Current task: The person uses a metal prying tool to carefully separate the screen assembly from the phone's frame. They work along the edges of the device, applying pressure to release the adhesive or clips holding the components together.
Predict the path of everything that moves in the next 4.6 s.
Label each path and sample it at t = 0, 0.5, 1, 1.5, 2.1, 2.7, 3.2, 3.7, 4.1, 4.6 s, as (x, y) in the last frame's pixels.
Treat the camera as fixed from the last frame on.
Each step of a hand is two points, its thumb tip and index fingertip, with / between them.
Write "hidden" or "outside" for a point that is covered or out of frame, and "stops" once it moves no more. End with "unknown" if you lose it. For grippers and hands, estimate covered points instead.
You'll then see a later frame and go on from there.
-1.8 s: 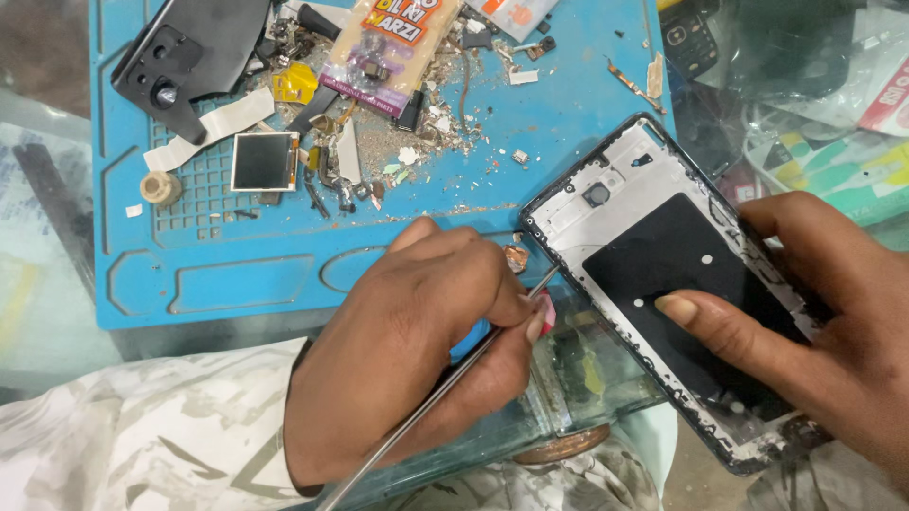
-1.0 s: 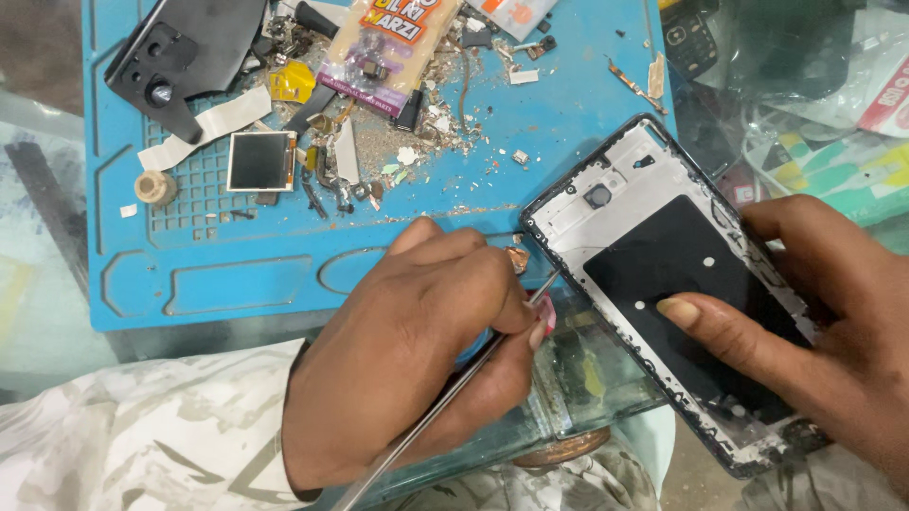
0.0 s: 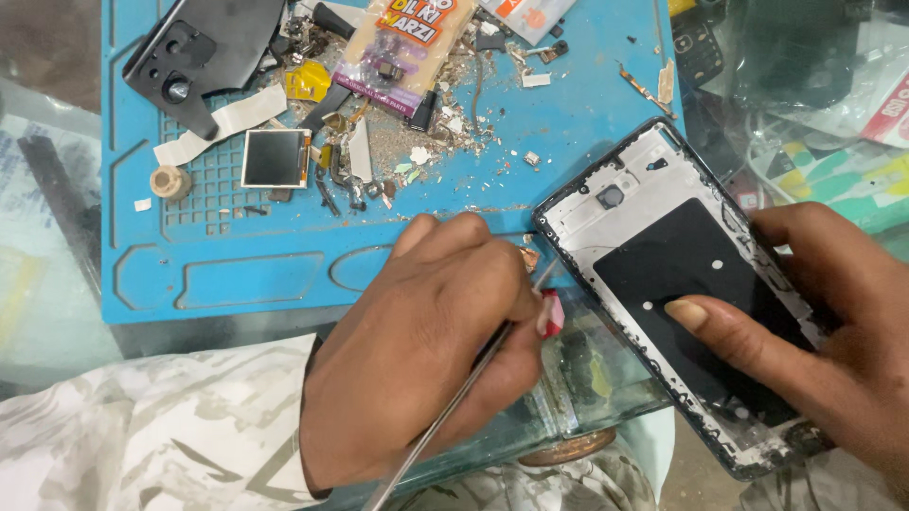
black and silver smartphone frame: (689, 295) (671, 292) (672, 261) (682, 271) (669, 278) (694, 283) stops
long metal tweezers used for prying: (457, 397) (459, 397) (451, 380) (475, 401) (478, 414) (465, 402) (481, 400) (495, 400) (485, 401) (486, 398)
left hand: (538, 340)/(517, 323) (532, 349)/(533, 331) (540, 332)/(516, 311) (568, 363)/(539, 337) (553, 375)/(537, 359) (551, 366)/(538, 344) (558, 373)/(536, 349) stops
right hand: (687, 312)/(724, 257) (677, 310)/(728, 247) (699, 301)/(682, 160) (686, 322)/(654, 136) (646, 317)/(627, 162) (682, 319)/(656, 173) (674, 324)/(654, 174) (684, 326)/(660, 175) (679, 328)/(659, 178) (675, 324)/(657, 171)

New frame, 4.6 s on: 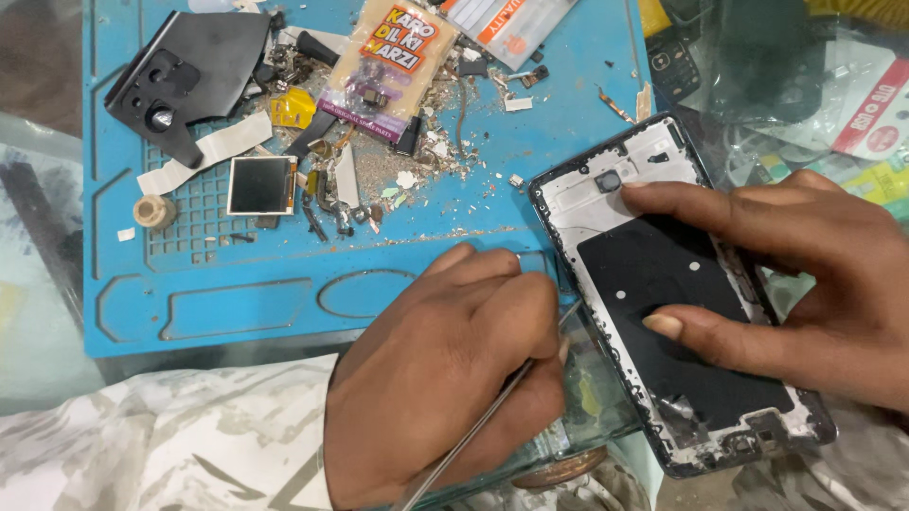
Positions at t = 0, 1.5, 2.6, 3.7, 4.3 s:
long metal tweezers used for prying: (489, 413) (486, 402) (493, 402) (498, 397) (500, 399)
left hand: (557, 384)/(535, 360) (562, 356)/(538, 348) (554, 365)/(545, 349) stops
right hand: (664, 334)/(639, 189) (656, 337)/(633, 195) (658, 339)/(627, 223) (656, 334)/(627, 219) (652, 348)/(625, 219)

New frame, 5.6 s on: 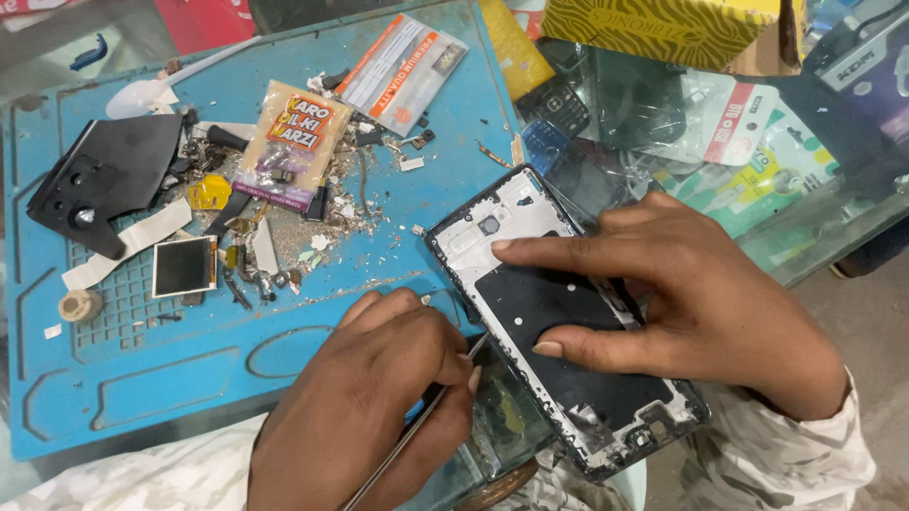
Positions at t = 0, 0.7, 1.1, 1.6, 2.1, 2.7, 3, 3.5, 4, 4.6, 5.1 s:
long metal tweezers used for prying: (406, 437) (401, 438) (408, 439) (393, 442) (392, 451) (399, 448) (409, 443) (414, 441) (417, 447) stops
left hand: (461, 399)/(453, 381) (460, 392)/(450, 379) (462, 395)/(446, 381) (468, 381)/(444, 375) (467, 391)/(449, 386) (462, 385)/(448, 374) (465, 382)/(448, 363) (463, 392)/(451, 369) (459, 382)/(452, 352) (461, 376)/(456, 347) (466, 384)/(454, 366)

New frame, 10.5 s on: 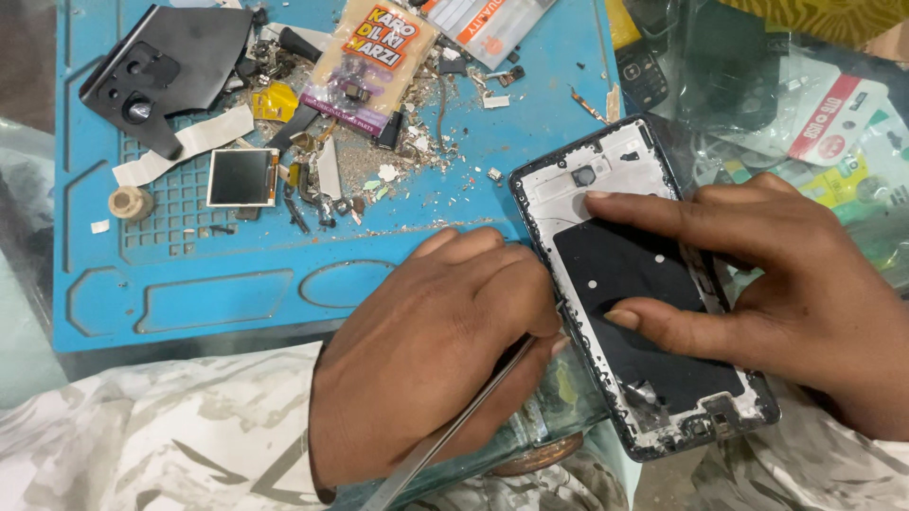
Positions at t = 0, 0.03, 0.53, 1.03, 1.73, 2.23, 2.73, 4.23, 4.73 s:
long metal tweezers used for prying: (469, 409) (467, 409) (448, 406) (441, 403) (467, 403) (472, 405) (444, 398) (471, 423) (470, 418)
left hand: (552, 350)/(549, 323) (554, 348)/(552, 322) (531, 365)/(523, 350) (528, 362)/(525, 337) (525, 365)/(529, 342) (525, 397)/(553, 343) (499, 386)/(488, 346) (525, 394)/(523, 351) (516, 383)/(508, 356)

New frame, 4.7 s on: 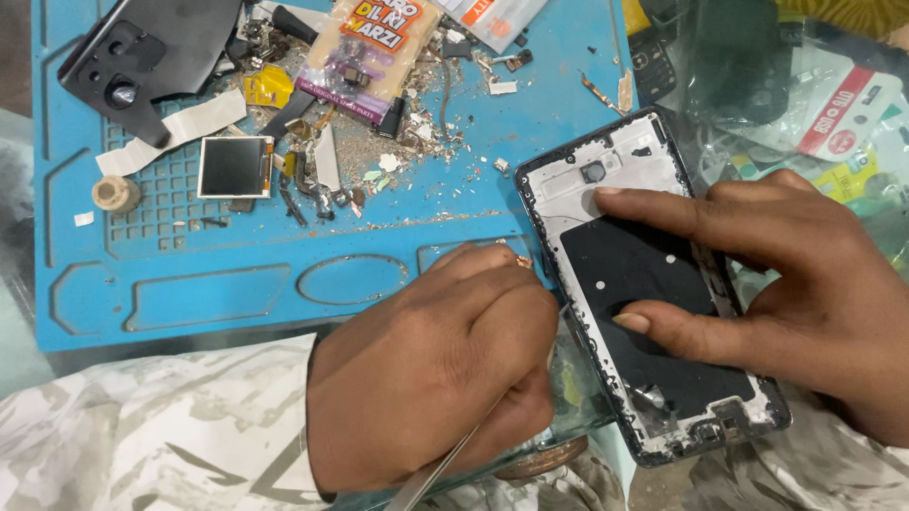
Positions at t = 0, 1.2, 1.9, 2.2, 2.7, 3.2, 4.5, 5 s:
left hand: (525, 384)/(521, 357) (535, 392)/(533, 347) (535, 395)/(525, 362) (521, 396)/(518, 358) (551, 389)/(541, 364) (529, 397)/(535, 340) (541, 395)/(535, 348) (540, 410)/(527, 377)

